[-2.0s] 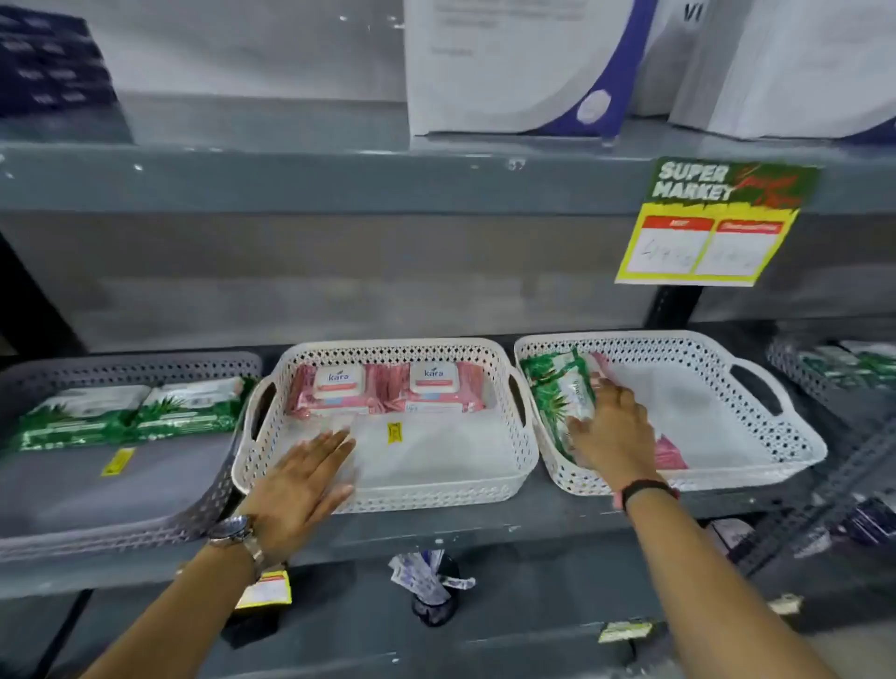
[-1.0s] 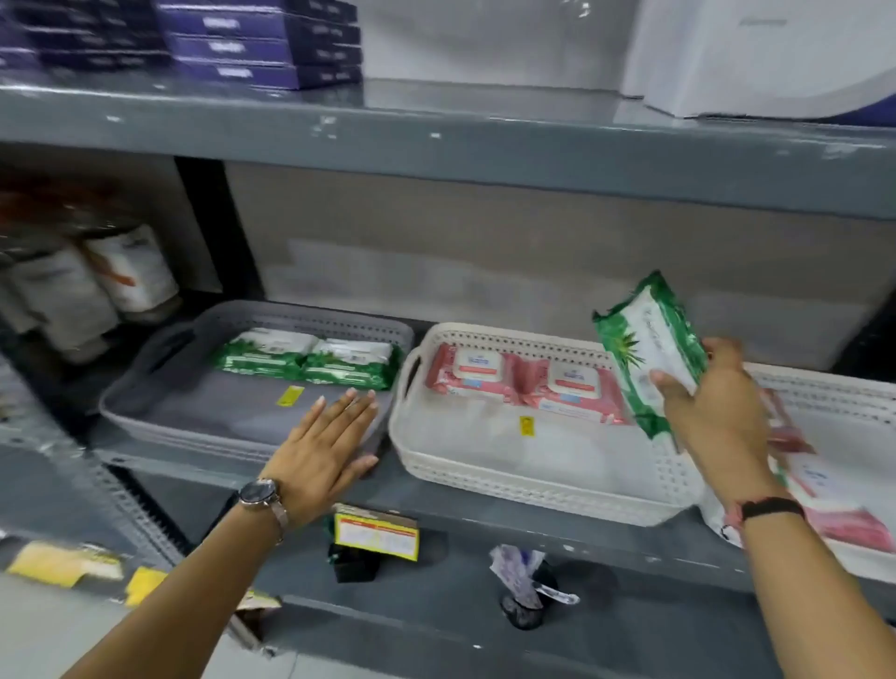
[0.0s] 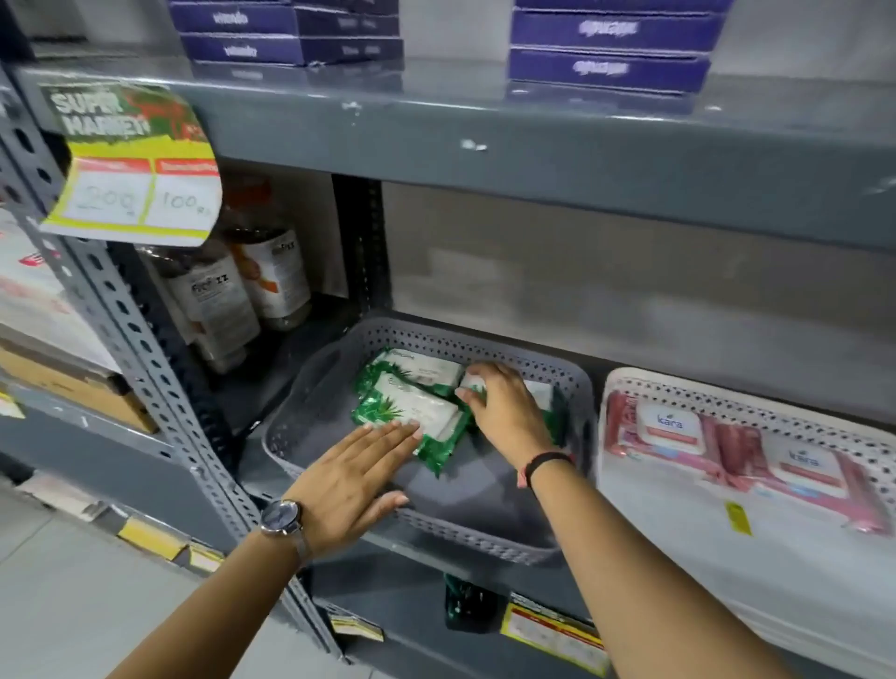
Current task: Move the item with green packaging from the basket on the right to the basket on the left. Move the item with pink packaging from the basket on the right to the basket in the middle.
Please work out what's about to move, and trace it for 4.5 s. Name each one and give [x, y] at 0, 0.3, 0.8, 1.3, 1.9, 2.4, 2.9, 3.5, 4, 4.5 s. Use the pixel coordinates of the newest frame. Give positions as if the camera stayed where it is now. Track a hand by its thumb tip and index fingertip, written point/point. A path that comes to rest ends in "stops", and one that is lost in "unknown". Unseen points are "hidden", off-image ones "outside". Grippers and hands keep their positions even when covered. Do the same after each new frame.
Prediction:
green wet wipes pack: outside outside outside outside [570, 384] [483, 430] [516, 445] stops
pink Kara wipes pack: outside outside outside outside outside outside outside outside outside [716, 508]
left hand: [415, 473]/[425, 423] [673, 531]/[651, 473] [771, 622]/[783, 543] [756, 606]/[766, 529] [461, 482]/[444, 438] [436, 477]/[441, 430] [750, 580]/[754, 514] [746, 585]/[752, 512] [705, 561]/[665, 503] [708, 561]/[671, 501]
right hand: [462, 384]/[469, 366] [767, 427]/[763, 404] outside outside [571, 392]/[586, 356] [503, 428]/[516, 401] outside outside outside [748, 520]/[740, 457]

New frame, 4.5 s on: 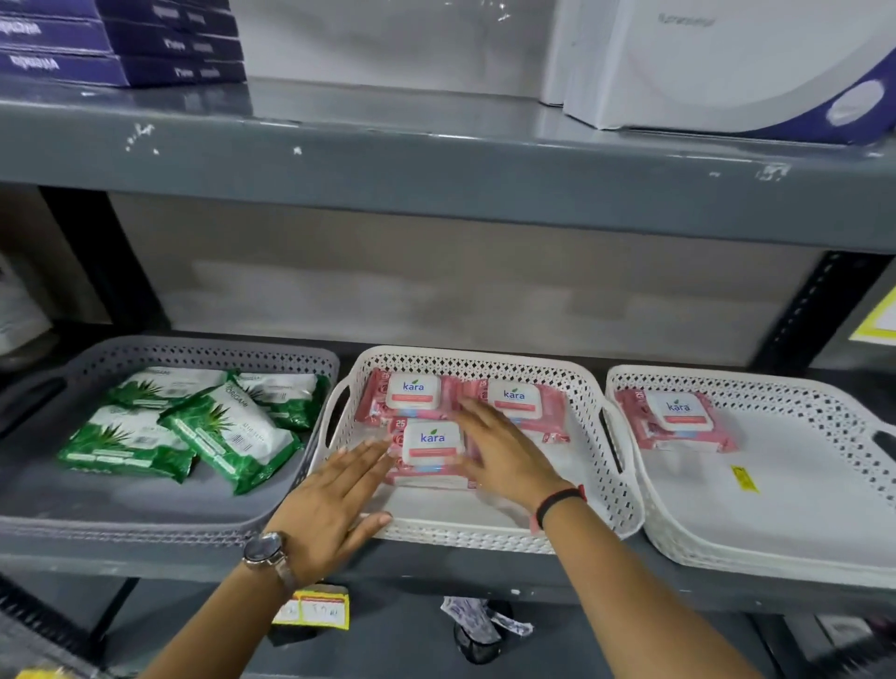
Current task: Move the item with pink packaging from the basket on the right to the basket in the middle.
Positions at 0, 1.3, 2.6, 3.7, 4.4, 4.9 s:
pink Kara wipes pack: [428, 449] [439, 451] [407, 452] [415, 451] [408, 450] [402, 452]
pink Kara wipes pack: [675, 417] [600, 354] [506, 461] [510, 461] [505, 459] [503, 458]
left hand: [392, 494]/[386, 453] [393, 495]/[386, 457] [413, 473]/[421, 409] [427, 466]/[434, 403] [422, 468]/[429, 405] [435, 410]/[422, 377]
right hand: [451, 453]/[448, 403] [607, 389]/[637, 338] [516, 478]/[501, 424] [541, 469]/[509, 419] [520, 476]/[502, 421] [485, 410]/[505, 382]

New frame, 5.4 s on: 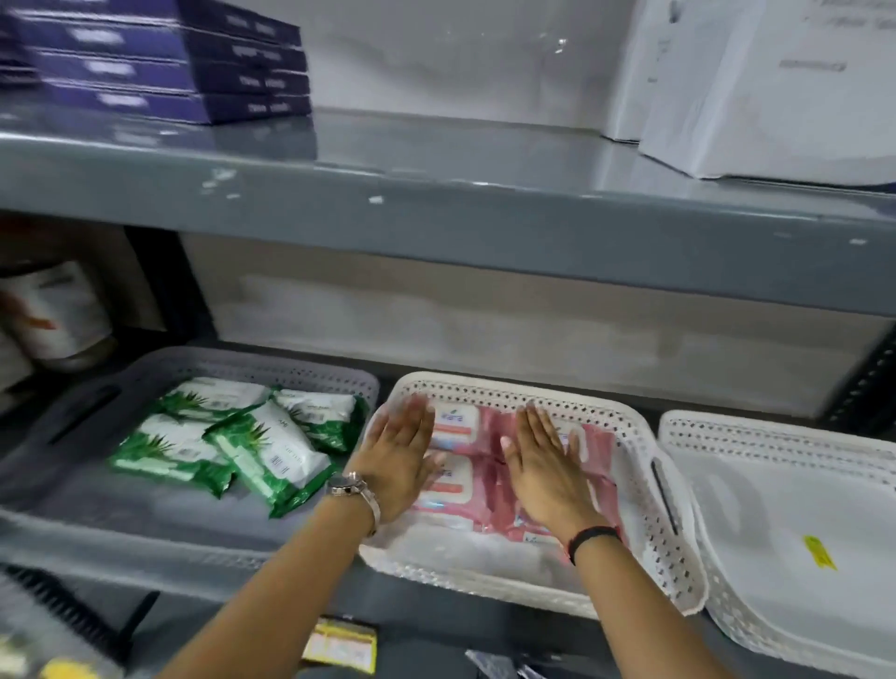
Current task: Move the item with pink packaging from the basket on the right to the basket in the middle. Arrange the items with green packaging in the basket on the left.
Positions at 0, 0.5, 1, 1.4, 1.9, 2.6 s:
green wet wipes pack: [172, 452] [195, 446] [191, 450] [183, 448] [160, 440] [180, 449]
green wet wipes pack: [270, 454] [270, 438] [297, 469] [290, 469] stops
left hand: [446, 455]/[431, 393] [182, 461]/[201, 394] [171, 472]/[210, 406] [188, 468]/[198, 407] [141, 434]/[213, 397] [214, 416]/[237, 384]
right hand: [509, 434]/[521, 402] [226, 453]/[269, 387] [278, 494]/[261, 425] [256, 482]/[272, 418] [213, 456]/[279, 421] [268, 415]/[303, 393]

